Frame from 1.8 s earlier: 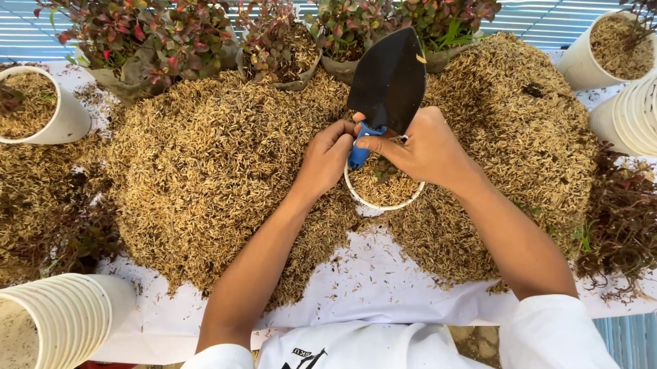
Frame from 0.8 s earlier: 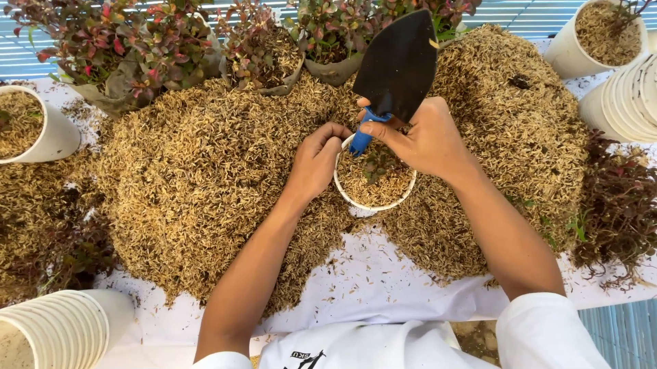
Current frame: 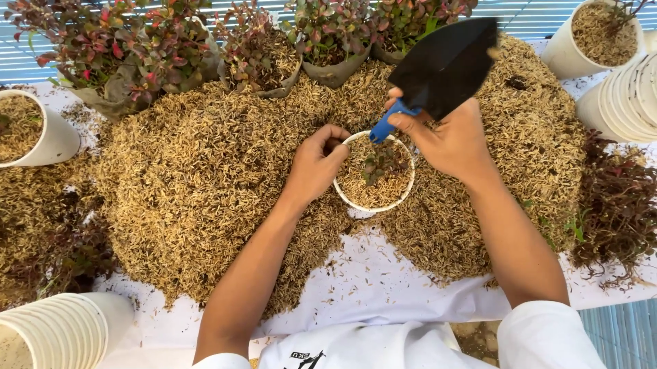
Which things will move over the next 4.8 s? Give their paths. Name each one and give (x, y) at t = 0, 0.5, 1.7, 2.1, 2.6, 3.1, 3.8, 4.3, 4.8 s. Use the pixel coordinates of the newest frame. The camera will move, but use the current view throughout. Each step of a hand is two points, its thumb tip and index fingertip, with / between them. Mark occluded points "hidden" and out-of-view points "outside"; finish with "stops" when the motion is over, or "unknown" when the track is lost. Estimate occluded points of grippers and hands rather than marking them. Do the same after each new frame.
black garden trowel with blue handle: (431, 79) (516, 107) (502, 153) (512, 164) (496, 151) (469, 118) (514, 131) (475, 114) (442, 92)
left hand: (346, 156)/(354, 147) (346, 148)/(354, 143) (370, 165)/(364, 165) (376, 174)/(373, 167) (372, 166)/(371, 164) (372, 168)/(372, 165) (372, 169)/(372, 165) (378, 172)/(377, 164) (338, 147)/(348, 138)
right hand: (389, 111)/(390, 106) (444, 127)/(450, 109) (424, 162)/(435, 140) (433, 167)/(446, 144) (424, 163)/(434, 142) (405, 141)/(415, 119) (439, 141)/(451, 119) (415, 125)/(425, 106) (389, 119)/(392, 100)

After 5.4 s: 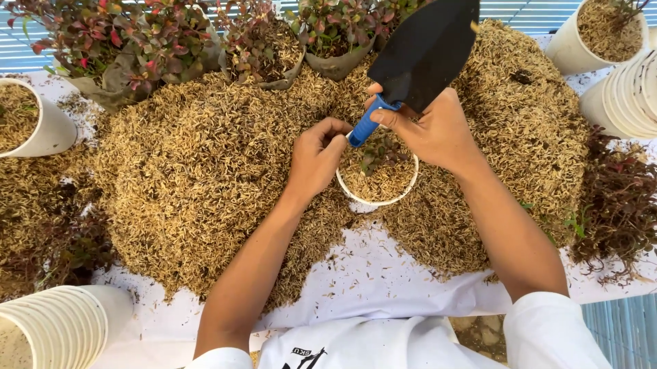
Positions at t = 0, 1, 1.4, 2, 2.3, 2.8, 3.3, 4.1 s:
black garden trowel with blue handle: (413, 70) (390, 88) (384, 101) (439, 64) (468, 69) (460, 56) (404, 61) (375, 79)
left hand: (340, 147)/(355, 137) (344, 126)/(354, 127) (353, 133)/(359, 128) (343, 148)/(353, 130) (347, 145)/(352, 125) (343, 133)/(348, 122) (339, 138)/(348, 124) (339, 137)/(356, 122)
right hand: (367, 109)/(373, 115) (348, 130)/(358, 135) (352, 144)/(357, 140) (392, 104)/(390, 83) (414, 103)/(415, 95) (404, 91)/(403, 76) (368, 101)/(366, 100) (345, 127)/(346, 124)

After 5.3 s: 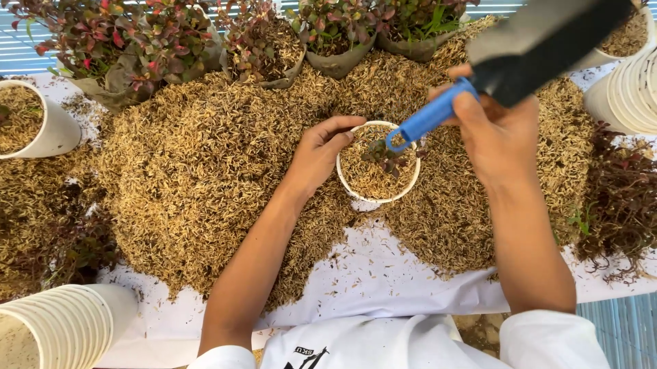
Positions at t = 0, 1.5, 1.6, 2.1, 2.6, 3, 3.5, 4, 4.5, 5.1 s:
black garden trowel with blue handle: (518, 64) (468, 190) (467, 179) (496, 174) (530, 171) (492, 180) (501, 165) (502, 160) (506, 119) (497, 111)
right hand: (455, 91)/(455, 77) (402, 194)/(408, 170) (396, 187)/(403, 165) (427, 186)/(433, 164) (447, 182)/(455, 159) (424, 183)/(432, 157) (436, 170)/(445, 147) (440, 167)/(452, 143) (439, 133)/(445, 114) (437, 125)/(441, 103)

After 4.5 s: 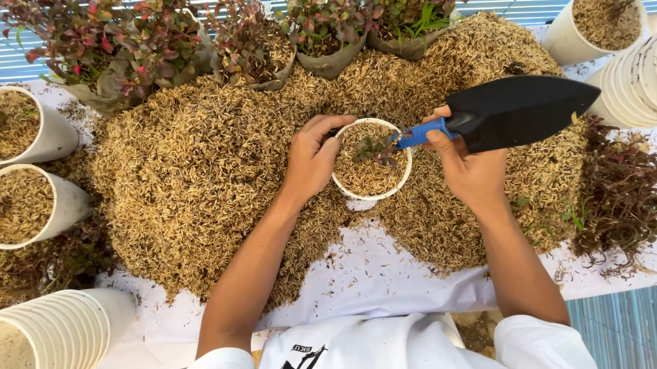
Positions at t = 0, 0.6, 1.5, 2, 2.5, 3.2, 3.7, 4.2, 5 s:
black garden trowel with blue handle: (495, 116) (485, 108) (460, 71) (433, 60) (414, 59) (457, 69) (464, 69) (444, 69) (494, 136)
right hand: (429, 131)/(434, 113) (426, 123)/(430, 102) (402, 99)/(398, 81) (386, 93)/(385, 82) (372, 98)/(372, 86) (402, 99)/(400, 79) (407, 99)/(405, 79) (394, 100)/(390, 83) (430, 144)/(437, 125)

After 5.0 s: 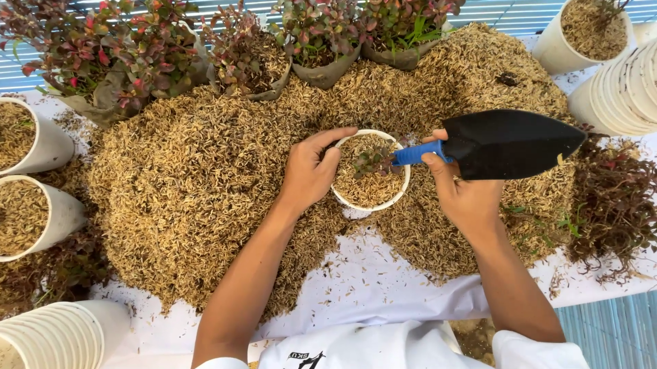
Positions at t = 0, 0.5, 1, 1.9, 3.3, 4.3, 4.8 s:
black garden trowel with blue handle: (487, 147) (469, 194) (435, 219) (492, 169) (512, 128) (497, 167) (488, 167)
right hand: (424, 154)/(431, 135) (414, 179)/(424, 156) (394, 194)/(404, 170) (426, 171)/(438, 149) (441, 138)/(445, 120) (434, 154)/(448, 138) (427, 154)/(438, 135)

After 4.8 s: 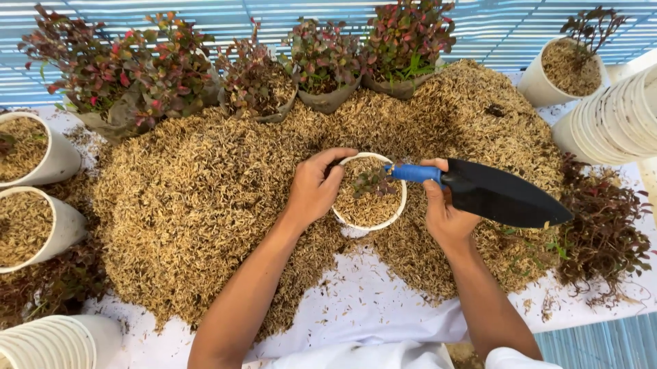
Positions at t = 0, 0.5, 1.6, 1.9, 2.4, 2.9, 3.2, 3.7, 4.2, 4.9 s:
black garden trowel with blue handle: (479, 190) (478, 171) (501, 178) (504, 213) (449, 200) (430, 214) (455, 206) (470, 212) (448, 223) (466, 224)
right hand: (423, 176)/(434, 159) (425, 169)/(431, 148) (440, 181)/(444, 160) (429, 206)/(438, 183) (388, 206)/(394, 188) (375, 216)/(380, 195) (393, 211)/(400, 189) (407, 213)/(413, 194) (392, 220)/(394, 200) (418, 217)/(418, 197)

